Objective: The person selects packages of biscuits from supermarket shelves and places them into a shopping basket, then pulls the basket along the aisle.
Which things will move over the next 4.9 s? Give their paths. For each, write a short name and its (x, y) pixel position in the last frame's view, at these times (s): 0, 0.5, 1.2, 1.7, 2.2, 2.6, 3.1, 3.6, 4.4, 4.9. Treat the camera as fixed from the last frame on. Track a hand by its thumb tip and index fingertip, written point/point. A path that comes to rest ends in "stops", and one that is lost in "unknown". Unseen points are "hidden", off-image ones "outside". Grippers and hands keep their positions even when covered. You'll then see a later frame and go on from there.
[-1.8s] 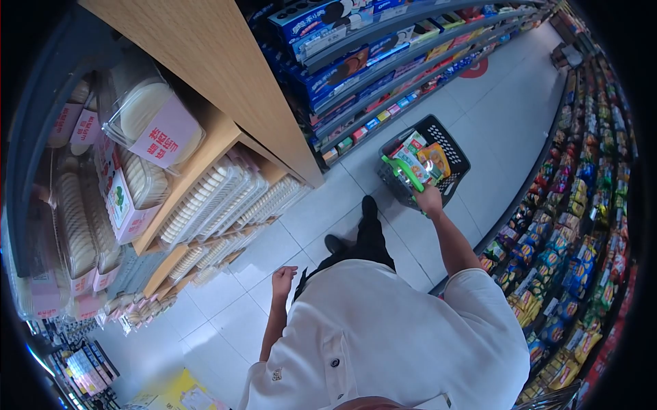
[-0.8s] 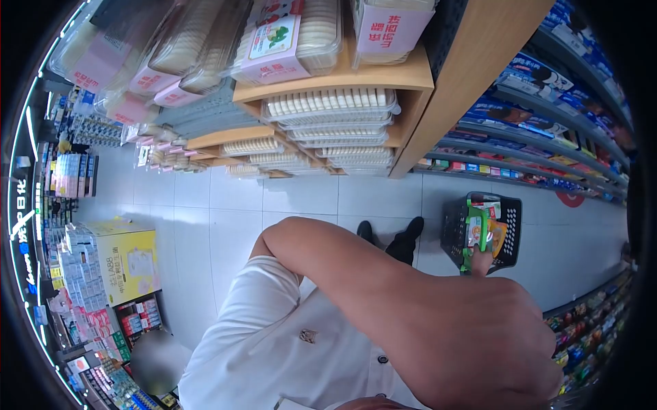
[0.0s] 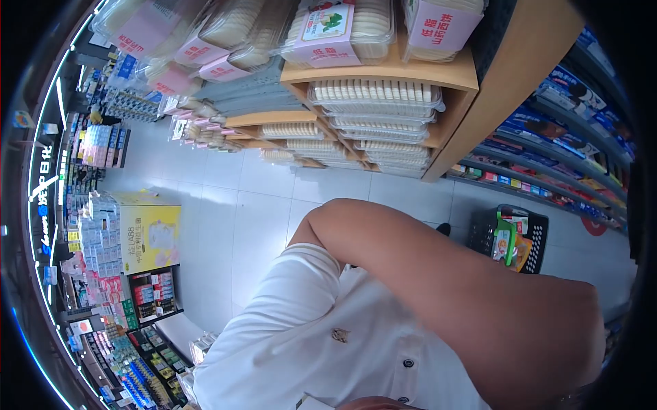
black wheeled shopping basket with green handle: (510, 240) (518, 247) (517, 247) (526, 249) (530, 246) (540, 244) (551, 250) (560, 262) (568, 265) (575, 250)
right hand: (504, 259)/(508, 260) (506, 260)/(509, 264) (507, 258)/(508, 263) (509, 261)/(512, 263) (510, 261)/(513, 263) (516, 266)/(519, 267) (522, 269)/(523, 270) (523, 272)/(524, 274) (534, 273)/(533, 275) (538, 263)/(535, 266)

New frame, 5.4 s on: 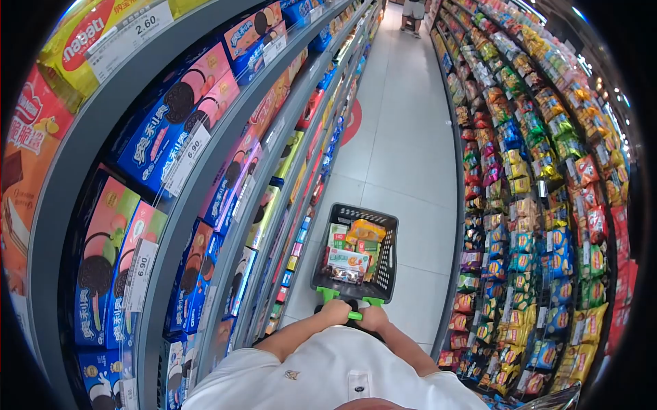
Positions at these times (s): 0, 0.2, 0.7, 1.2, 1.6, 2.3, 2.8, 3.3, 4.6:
black wheeled shopping basket with green handle: (356, 255) (357, 248) (369, 219) (381, 199) (389, 189) (388, 166) (377, 148) (375, 132) (388, 95)
left hand: (346, 317)/(346, 315) (348, 310)/(347, 309) (360, 280)/(359, 279) (367, 260)/(366, 258) (370, 239)/(368, 239) (371, 204)/(369, 205) (374, 194)/(372, 195) (372, 173)/(371, 173) (374, 116)/(373, 118)
right hand: (358, 320)/(363, 317) (359, 314)/(364, 310) (371, 283)/(374, 279) (380, 259)/(383, 257) (385, 242)/(386, 239) (383, 207)/(386, 206) (384, 193)/(388, 193) (385, 175)/(385, 175) (385, 115)/(386, 117)

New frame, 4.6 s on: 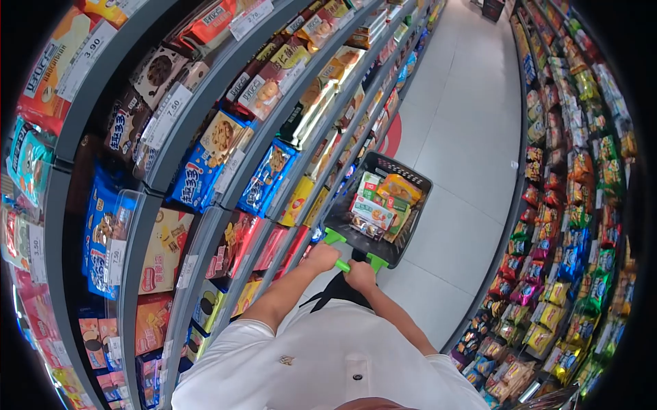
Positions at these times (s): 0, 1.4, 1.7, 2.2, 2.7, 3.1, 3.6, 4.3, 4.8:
black wheeled shopping basket with green handle: (380, 212) (370, 174) (374, 168) (402, 155) (417, 154) (411, 150) (407, 150) stops
left hand: (334, 260)/(334, 260) (346, 220)/(346, 221) (357, 216)/(356, 217) (372, 197)/(372, 197) (377, 193)/(378, 193) (375, 191)/(376, 191) (373, 194)/(373, 192) (368, 193)/(368, 192) (367, 196)/(367, 195)
right hand: (346, 269)/(351, 268) (357, 232)/(363, 230) (367, 226)/(373, 223) (385, 206)/(388, 206) (391, 201)/(395, 200) (389, 198)/(393, 198) (386, 201)/(389, 200) (379, 201)/(384, 201) (378, 205)/(383, 203)

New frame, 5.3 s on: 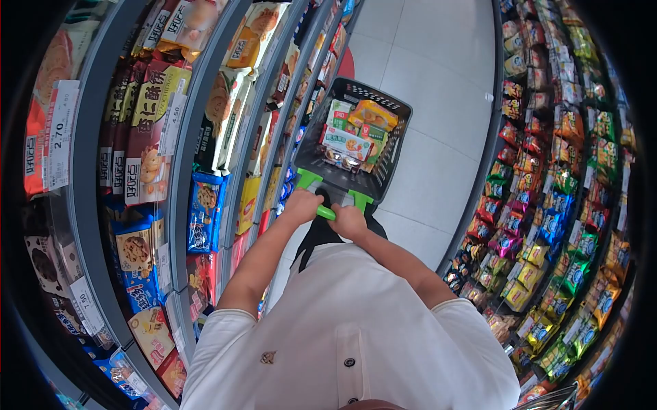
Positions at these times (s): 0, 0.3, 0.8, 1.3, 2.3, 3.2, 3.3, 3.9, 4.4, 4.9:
black wheeled shopping basket with green handle: (354, 142) (357, 139) (363, 130) (381, 115) (387, 76) (389, 49) (393, 44) (416, 10) outside outside
left hand: (315, 207)/(316, 206) (317, 205)/(317, 204) (323, 202)/(323, 203) (338, 190)/(338, 179) (339, 127)/(339, 127) (357, 111)/(357, 112) (358, 105)/(358, 107) (390, 51)/(390, 54) (400, 24)/(399, 25) outside

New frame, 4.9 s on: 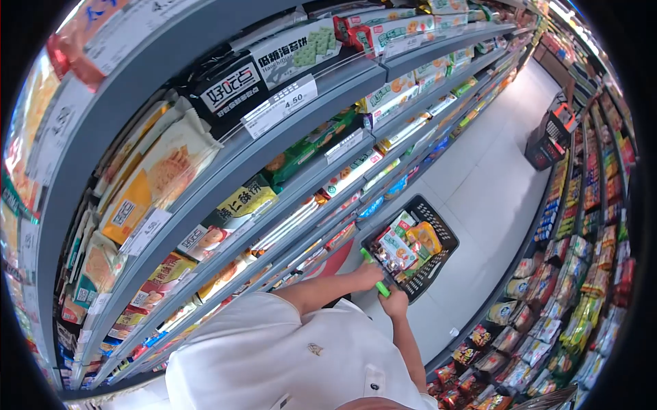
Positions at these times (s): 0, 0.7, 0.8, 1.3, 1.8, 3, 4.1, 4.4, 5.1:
black wheeled shopping basket with green handle: (410, 248) (427, 236) (431, 236) (436, 240) (423, 244) (406, 251) (432, 231) (439, 225) (441, 221)
dark green biscuit package: (311, 147) (311, 147) (311, 147) (311, 147) (311, 147) (319, 139) (448, 267) (423, 271) (404, 251)
left hand: (376, 282)/(379, 280) (397, 260)/(396, 260) (400, 259)/(398, 260) (399, 263)/(398, 263) (399, 262)/(401, 262) (391, 269)/(395, 266) (399, 263)/(400, 262) stops
right hand: (383, 294)/(390, 291) (404, 274)/(408, 273) (405, 274)/(410, 274) (404, 278)/(406, 276) (393, 189)/(393, 163) (322, 154)/(305, 123) (459, 252)/(455, 253) (438, 252)/(437, 251) (427, 271)/(428, 268)

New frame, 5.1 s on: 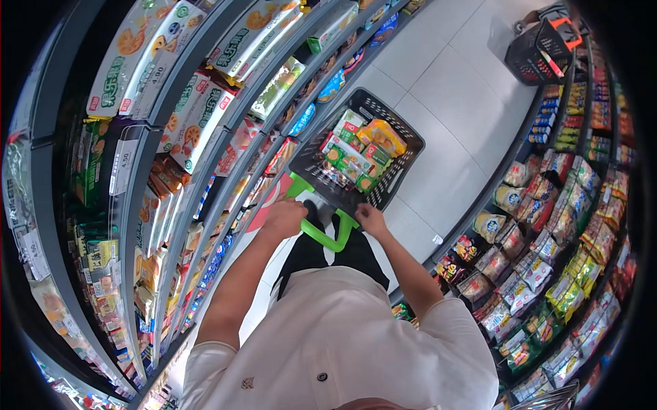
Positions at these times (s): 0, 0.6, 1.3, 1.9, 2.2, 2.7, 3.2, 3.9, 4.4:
black wheeled shopping basket with green handle: (357, 153) (326, 175) (303, 200) (308, 200) (309, 199) (310, 197) (328, 178) (380, 134) (417, 102)
dark green biscuit package: (349, 169) (349, 169) (349, 169) (349, 169) (349, 169) (349, 169) (353, 163) (372, 138) (389, 120)
left hand: (296, 220)/(301, 219) (292, 225)/(292, 222) (272, 247)/(273, 244) (276, 249)/(278, 247) (279, 247)/(280, 244) (280, 244)/(281, 241) (286, 234)/(288, 232) (317, 187)/(318, 187) (353, 149)/(353, 148)
right hand: (356, 213)/(360, 207) (302, 237)/(311, 236) (284, 259)/(294, 259) (285, 263)/(294, 261) (285, 263)/(294, 260) (287, 260)/(296, 256) (296, 249)/(304, 245) (326, 208)/(335, 203) (365, 168)/(373, 162)

